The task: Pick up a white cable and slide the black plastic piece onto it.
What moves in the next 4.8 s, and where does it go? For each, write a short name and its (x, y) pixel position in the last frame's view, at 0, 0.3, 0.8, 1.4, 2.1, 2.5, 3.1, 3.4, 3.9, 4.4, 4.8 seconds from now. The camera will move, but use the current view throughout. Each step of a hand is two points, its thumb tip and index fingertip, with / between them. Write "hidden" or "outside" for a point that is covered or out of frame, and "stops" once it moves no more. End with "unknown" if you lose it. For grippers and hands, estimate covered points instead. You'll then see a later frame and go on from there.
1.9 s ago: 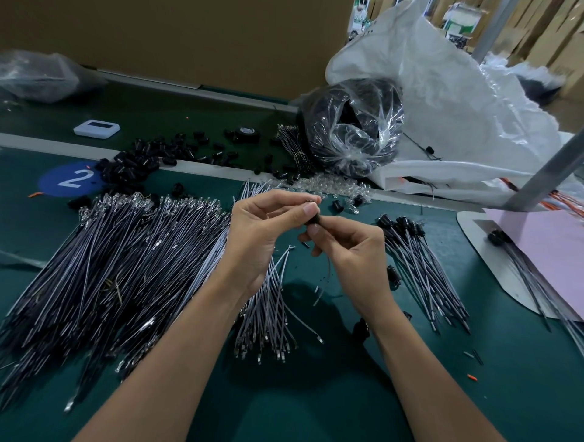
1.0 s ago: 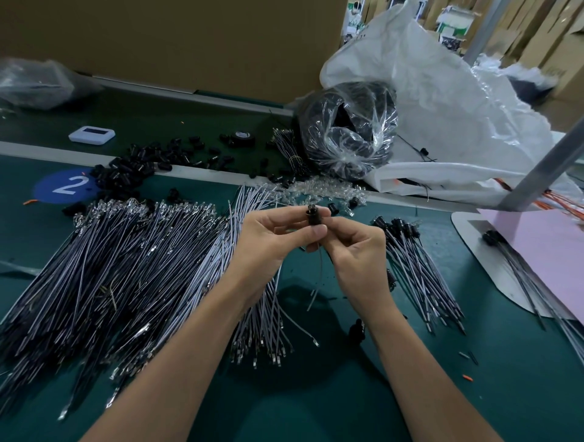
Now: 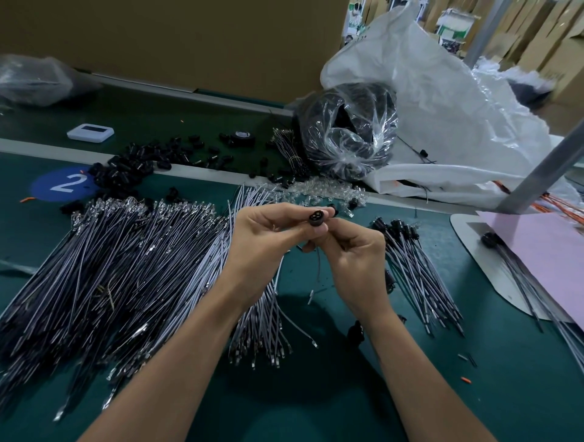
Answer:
black plastic socket with two cables: (316, 219) (312, 216) (307, 211) (284, 189) (305, 208) (317, 223) (324, 229) (325, 234) (324, 239) (326, 242) (340, 231)
small clear plastic piece: hidden hidden hidden hidden (345, 202) (327, 229) (331, 221) (330, 227) (328, 236) hidden hidden
left hand: (325, 231)/(325, 218) (323, 227)/(325, 212) (320, 220)/(320, 211) (299, 205)/(303, 193) (302, 216)/(315, 217) (317, 232)/(320, 227) (325, 237)/(324, 228) (325, 240)/(326, 232) (326, 248)/(329, 231) (321, 246)/(331, 232) (326, 231)/(336, 226)
right hand: (309, 226)/(303, 223) (305, 228)/(298, 227) (301, 231)/(293, 231) (302, 220)/(293, 231) (359, 213)/(344, 203) (330, 233)/(331, 224) (333, 219)/(332, 220) (330, 226)/(329, 225) (329, 239)/(327, 231) (333, 241)/(326, 228) (349, 220)/(341, 219)

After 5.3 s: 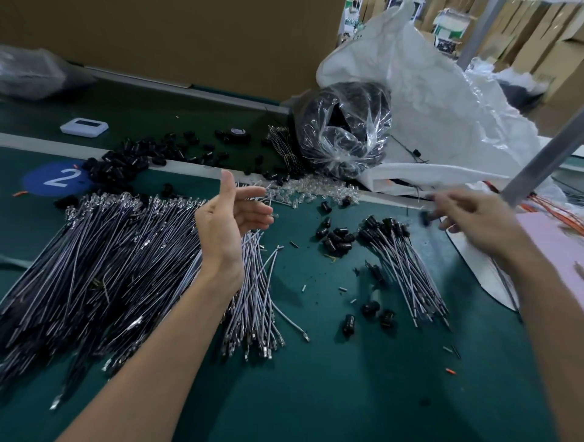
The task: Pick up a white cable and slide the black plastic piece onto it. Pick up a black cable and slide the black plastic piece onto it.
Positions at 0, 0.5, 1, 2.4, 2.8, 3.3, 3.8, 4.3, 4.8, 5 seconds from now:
white cable: hidden (270, 261) (307, 215) (380, 239) (355, 254) (331, 259) (327, 261) (333, 257) (339, 259) (339, 259)
black cable: hidden hidden hidden hidden (166, 240) (296, 234) (327, 270) (336, 271) (343, 263) (344, 263)
left hand: (226, 173)/(268, 193) (238, 177)/(270, 200) (298, 224)/(303, 214) (283, 206)/(284, 214) (175, 228)/(180, 219) (284, 227)/(298, 223) (312, 267)/(331, 262) (319, 275)/(340, 277) (288, 201)/(293, 191) (277, 194)/(286, 185)
right hand: (434, 197)/(425, 199) (281, 252)/(267, 250) (316, 212)/(314, 209) (384, 199)/(370, 200) (356, 206)/(348, 210) (340, 218)/(330, 219) (331, 221)/(321, 227) (330, 217)/(323, 222) stops

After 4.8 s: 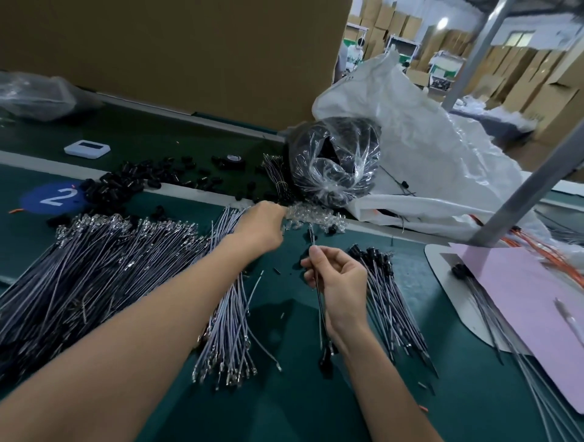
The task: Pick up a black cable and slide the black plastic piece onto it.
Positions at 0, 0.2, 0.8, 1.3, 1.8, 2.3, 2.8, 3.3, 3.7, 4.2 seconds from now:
black plastic socket: hidden hidden (306, 235) (270, 240) (272, 247) (276, 252) (276, 250) (277, 251) (282, 255) (291, 254)
left hand: (274, 227)/(281, 217) (264, 220)/(274, 211) (299, 232)/(309, 230) (270, 246)/(271, 233) (271, 254)/(275, 240) (276, 258)/(281, 243) (276, 255)/(281, 242) (278, 257)/(283, 244) (282, 259)/(287, 247) (287, 261)/(288, 248)
right hand: (311, 249)/(308, 252) (311, 248)/(308, 252) (315, 244)/(312, 250) (304, 249)/(305, 253) (295, 257)/(295, 259) (300, 254)/(300, 258) stops

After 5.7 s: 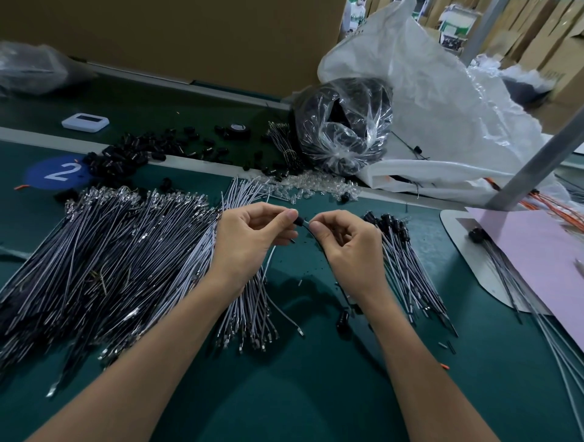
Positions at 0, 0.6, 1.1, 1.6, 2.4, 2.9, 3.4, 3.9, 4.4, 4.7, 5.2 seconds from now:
white cable: (332, 262) (326, 260) (325, 254) (315, 235) (279, 205) (295, 194) (301, 282) (294, 272) (301, 268) (299, 268) (297, 263)
black cable: (336, 269) (332, 266) (330, 257) (319, 237) (281, 210) (295, 191) (308, 287) (303, 275) (310, 273) stops
black plastic socket: (299, 221) (304, 226) (300, 225) (304, 224) (307, 225) (349, 198) (312, 215) (292, 210) (298, 211) (293, 220) (293, 220)
left hand: (297, 211)/(296, 212) (302, 227)/(299, 218) (293, 213)/(298, 214) (305, 230)/(302, 219) (270, 193)/(272, 194) (249, 178)/(267, 191) (294, 206)/(308, 218) (290, 211)/(292, 206) (303, 217)/(304, 209) (295, 208)/(295, 198) (297, 207)/(293, 201)
right hand: (311, 224)/(310, 224) (304, 230)/(310, 225) (302, 233)/(304, 226) (301, 231)/(304, 226) (304, 232)/(306, 226) (349, 204)/(343, 200) (304, 229)/(307, 212) (289, 235)/(283, 238) (294, 230)/(288, 230) (291, 233)/(285, 236) (292, 231)/(288, 230)

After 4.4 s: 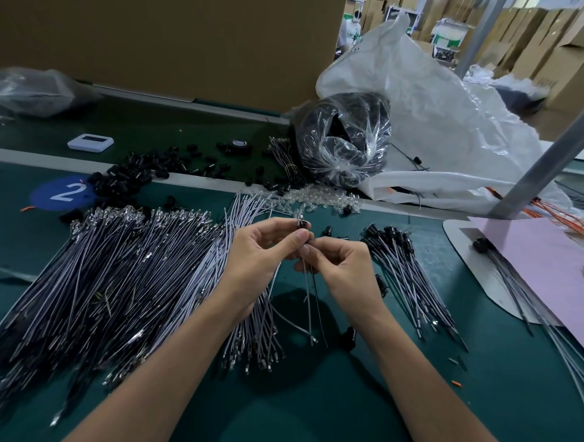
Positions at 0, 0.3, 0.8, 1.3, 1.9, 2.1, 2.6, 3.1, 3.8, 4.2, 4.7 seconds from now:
white cable: (307, 284) (304, 285) (303, 280) (292, 278) (297, 274) (298, 274) (296, 276) (301, 281) (297, 280) (292, 283) (245, 284)
black cable: (316, 290) (313, 290) (315, 289) (310, 287) (310, 278) (310, 278) (311, 280) (321, 283) hidden hidden hidden
black plastic socket: (302, 227) (298, 237) (298, 236) (293, 234) (295, 235) (295, 235) (296, 237) (308, 230) (302, 222) (297, 219) (288, 221)
left hand: (308, 234)/(308, 225) (299, 225)/(299, 215) (301, 225)/(297, 219) (291, 220)/(296, 214) (292, 223)/(297, 215) (290, 225)/(296, 217) (293, 228)/(298, 219) (314, 247)/(314, 226) (308, 238)/(312, 217) (305, 235)/(306, 212) (289, 233)/(297, 225)
right hand: (298, 246)/(293, 246) (295, 249)/(289, 252) (297, 247)/(292, 246) (296, 248)/(287, 249) (301, 246)/(291, 246) (300, 245)/(291, 245) (299, 248)/(292, 255) (305, 243)/(296, 249) (296, 248)/(289, 249) (291, 250)/(285, 254) (362, 244)/(342, 225)

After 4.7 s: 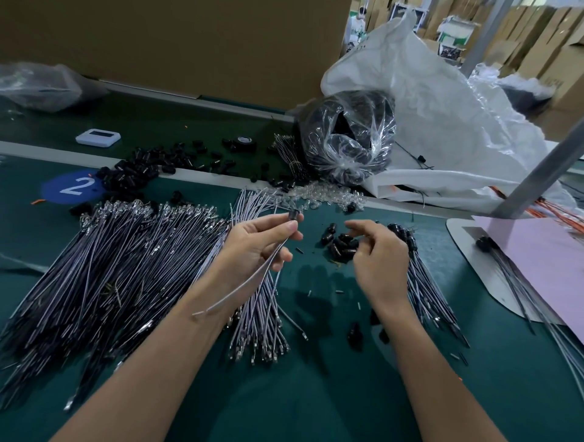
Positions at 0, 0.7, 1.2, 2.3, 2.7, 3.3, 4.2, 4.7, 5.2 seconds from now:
black plastic socket: (294, 217) (302, 226) (299, 224) (316, 246) (318, 245) (318, 257) (421, 215) hidden hidden
small clear plastic piece: hidden (304, 197) (312, 199) (319, 242) (322, 243) hidden hidden hidden hidden
white cable: hidden hidden hidden hidden hidden hidden (277, 289) (276, 287) (319, 273)
left hand: (295, 228)/(303, 221) (303, 233)/(309, 225) (298, 231)/(303, 221) (311, 251)/(316, 240) (314, 251)/(318, 243) (314, 258)/(320, 252) (236, 183)/(259, 195) (226, 183)/(254, 196) (237, 206)/(237, 196)
right hand: (366, 240)/(346, 222) (308, 201)/(304, 198) (311, 202)/(317, 198) (327, 244)/(318, 237) (329, 243)/(321, 240) (322, 259)/(316, 243) (421, 206)/(417, 207) (277, 254)/(302, 272) (320, 223)/(319, 226)

